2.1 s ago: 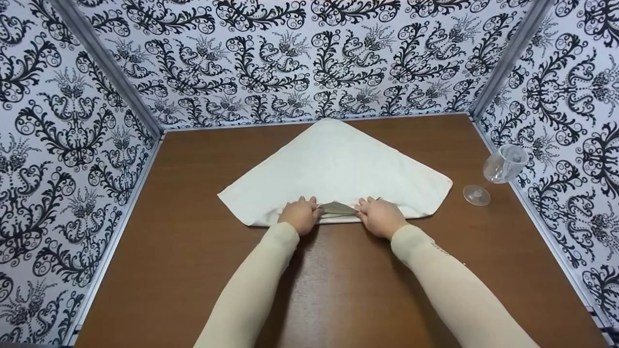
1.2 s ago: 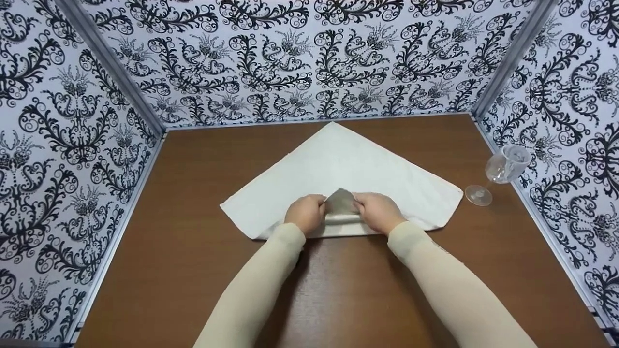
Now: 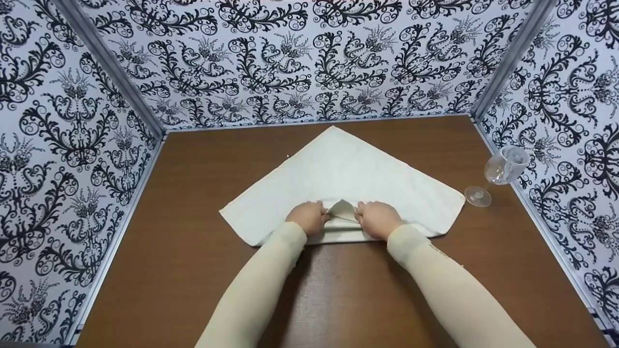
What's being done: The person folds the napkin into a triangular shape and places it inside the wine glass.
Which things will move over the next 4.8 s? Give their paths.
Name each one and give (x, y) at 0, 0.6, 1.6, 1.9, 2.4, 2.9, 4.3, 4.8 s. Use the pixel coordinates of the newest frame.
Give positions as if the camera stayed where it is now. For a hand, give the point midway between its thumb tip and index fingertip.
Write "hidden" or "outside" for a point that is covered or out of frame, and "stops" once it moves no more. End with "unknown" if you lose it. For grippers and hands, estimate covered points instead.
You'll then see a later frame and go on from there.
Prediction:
white cloth napkin: (340, 191) (342, 197) (341, 197) (341, 197) (342, 197) (342, 197) (343, 204) (344, 205)
left hand: (331, 219) (328, 193) (333, 208) (333, 210) (333, 211) (334, 212) (334, 204) (332, 209)
right hand: (360, 218) (358, 191) (353, 208) (353, 211) (353, 211) (353, 212) (357, 201) (357, 208)

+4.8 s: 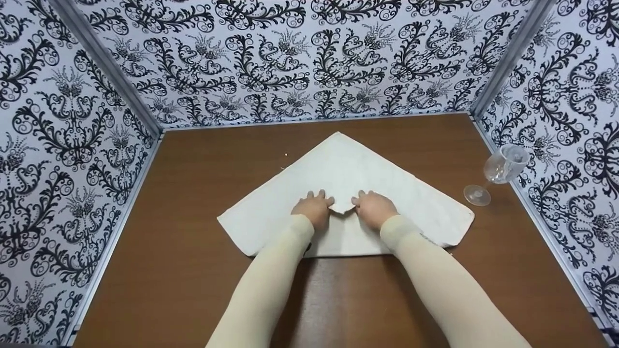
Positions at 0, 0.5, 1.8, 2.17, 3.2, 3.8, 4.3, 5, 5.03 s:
left hand: (331, 208) (332, 208) (330, 205) (331, 196) (335, 205) (333, 208) (333, 197) (332, 203) (331, 203)
right hand: (356, 207) (356, 207) (358, 202) (357, 193) (355, 204) (357, 209) (357, 194) (357, 204) (357, 204)

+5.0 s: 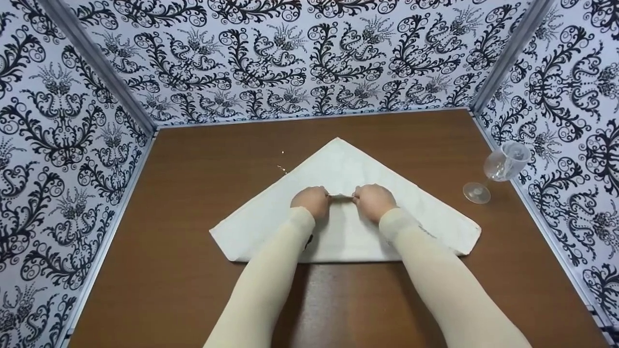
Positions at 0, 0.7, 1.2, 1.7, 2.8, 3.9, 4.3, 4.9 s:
white cloth napkin: (342, 213) (343, 213) (342, 218) (343, 219) (343, 228) stops

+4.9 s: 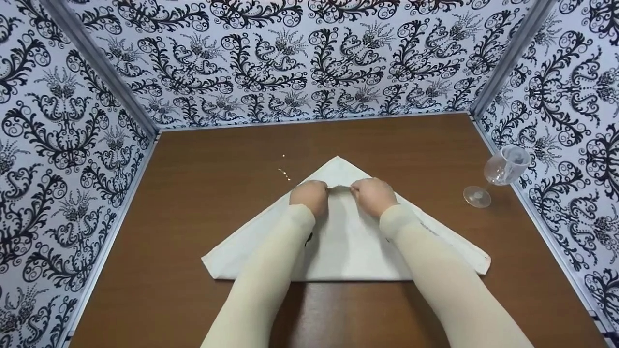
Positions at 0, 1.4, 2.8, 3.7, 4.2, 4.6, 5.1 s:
white cloth napkin: (343, 233) (343, 237) (344, 243) (344, 246) stops

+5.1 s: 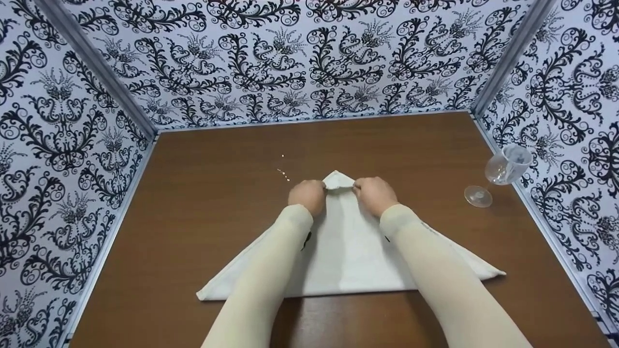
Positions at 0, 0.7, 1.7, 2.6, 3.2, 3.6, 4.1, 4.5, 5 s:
left hand: (325, 195) (325, 198) (323, 189) (324, 192) (324, 198) (331, 200) (332, 232) (323, 247) (320, 249)
right hand: (355, 195) (356, 201) (357, 192) (359, 187) (359, 196) (360, 201) (362, 214) (374, 240) (375, 245)

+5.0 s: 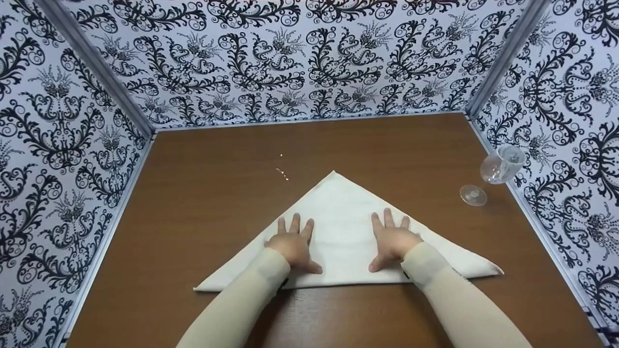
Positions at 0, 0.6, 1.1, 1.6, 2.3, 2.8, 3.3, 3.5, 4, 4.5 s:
white cloth napkin: (343, 245) (341, 241) (339, 234) (336, 224) (333, 214) (331, 206) (329, 198) stops

